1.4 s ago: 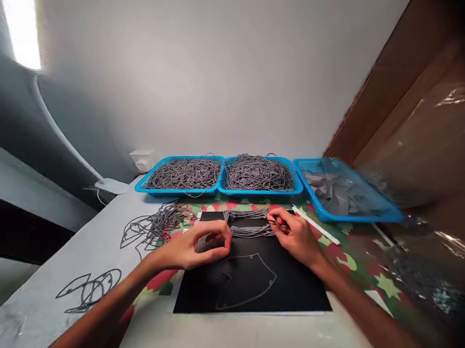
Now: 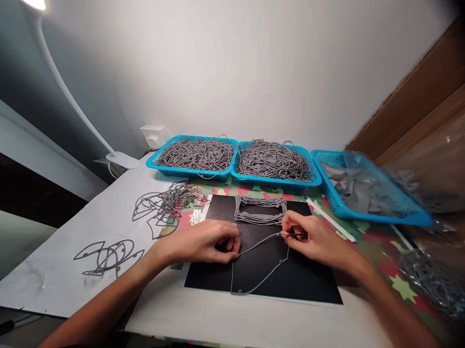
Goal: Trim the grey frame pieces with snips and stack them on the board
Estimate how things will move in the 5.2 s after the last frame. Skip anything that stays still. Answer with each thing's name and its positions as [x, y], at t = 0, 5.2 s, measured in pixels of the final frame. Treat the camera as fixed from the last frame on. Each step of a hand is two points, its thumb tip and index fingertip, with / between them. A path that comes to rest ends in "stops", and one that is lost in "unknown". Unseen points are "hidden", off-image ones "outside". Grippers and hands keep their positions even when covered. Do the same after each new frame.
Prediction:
thin grey frame piece: [259, 263] [267, 238]
red-handled thread snips: [294, 235] [299, 225]
right hand: [286, 237]/[286, 237] [284, 225]/[282, 229]

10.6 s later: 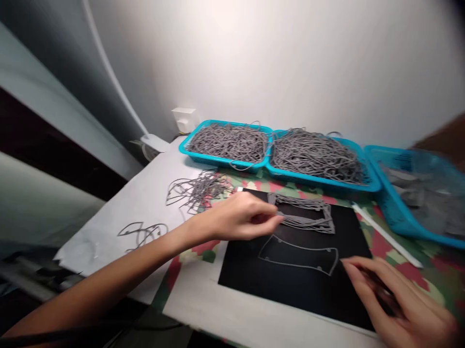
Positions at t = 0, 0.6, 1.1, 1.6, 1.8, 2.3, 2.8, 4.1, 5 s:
thin grey frame piece: [299, 255] [299, 251] [299, 250] [304, 241] [310, 223] [305, 204] hidden hidden hidden
red-handled thread snips: [381, 292] [351, 246] [353, 252] [358, 249] [365, 231] [341, 209] [353, 218] [336, 223] [351, 223]
left hand: [280, 219]/[253, 224] [270, 236]/[271, 234] [268, 231]/[265, 235] [268, 224]/[273, 225] [269, 209]/[269, 209] [275, 189]/[271, 190] [221, 184]/[206, 186] [270, 203]/[258, 211] [214, 181]/[208, 187]
right hand: [346, 272]/[344, 265] [330, 247]/[336, 250] [329, 248]/[333, 252] [336, 242]/[330, 234] [340, 219]/[333, 220] [328, 198]/[321, 198] [337, 207]/[332, 204] [322, 210]/[325, 210] [337, 214]/[333, 213]

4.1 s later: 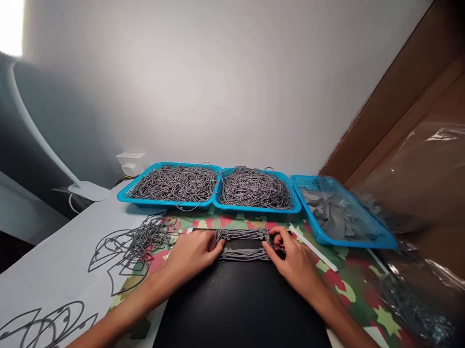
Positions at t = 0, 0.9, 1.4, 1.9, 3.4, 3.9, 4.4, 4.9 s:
thin grey frame piece: hidden hidden hidden hidden hidden [139, 229] [105, 173] [133, 195]
red-handled thread snips: [278, 247] [287, 245] [281, 239] [279, 243] [296, 240] [296, 240] [295, 240] [292, 244]
left hand: [222, 239]/[208, 253] [154, 230]/[151, 237] [195, 233]/[186, 242] unknown
right hand: [265, 238]/[269, 237] [275, 238]/[275, 237] [267, 232]/[273, 236] [267, 233]/[271, 240] [281, 229]/[282, 234] [282, 230]/[283, 233] [282, 230]/[282, 233] [280, 236]/[278, 239]

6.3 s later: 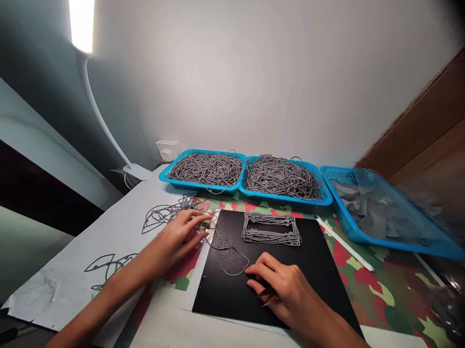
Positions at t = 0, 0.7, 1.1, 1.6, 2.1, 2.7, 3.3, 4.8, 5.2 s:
thin grey frame piece: [226, 248] [228, 259] [250, 264] [250, 261] [256, 283] [255, 280] [255, 281] [256, 274] [265, 246]
red-handled thread snips: [267, 294] [265, 294] [299, 275] [298, 271] [302, 275] [309, 267] [305, 271] [306, 268] [314, 238]
left hand: [205, 234]/[213, 225] [172, 204]/[172, 202] [229, 248]/[228, 245] [233, 242]/[228, 249] [241, 244]/[235, 252] [235, 236]/[238, 245] [238, 247]/[236, 250] [240, 251]/[235, 256] [248, 230]/[239, 236]
right hand: [253, 282]/[243, 277] [277, 286]/[257, 289] [295, 271]/[289, 275] [300, 265]/[288, 271] [280, 277]/[291, 277] [291, 262]/[292, 273] [281, 276]/[290, 285] [288, 268]/[292, 274] [295, 232]/[297, 238]

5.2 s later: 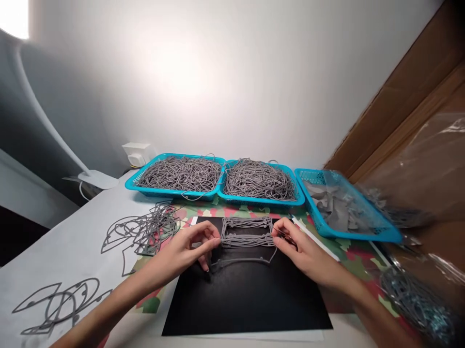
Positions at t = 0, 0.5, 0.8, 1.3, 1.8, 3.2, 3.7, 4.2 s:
thin grey frame piece: [243, 251] [246, 231] hidden hidden hidden hidden hidden hidden
stack of grey frame pieces: [248, 231] [248, 231] [248, 232] [247, 232] [244, 230] [228, 200] [230, 208] [238, 202]
red-handled thread snips: [288, 239] [280, 222] [284, 221] [282, 221] [270, 233] [269, 247] stops
left hand: [225, 237]/[217, 244] [233, 221]/[216, 227] [224, 228]/[220, 233] [225, 227]/[218, 229] [226, 221]/[220, 222] [234, 188]/[234, 172] [236, 195]/[239, 184] [247, 188]/[244, 178]
right hand: [271, 234]/[274, 240] [271, 216]/[273, 220] [277, 215]/[278, 220] [275, 215]/[276, 222] [261, 230]/[260, 229] [306, 193]/[303, 200] [317, 181]/[322, 185] [309, 167]/[314, 172]

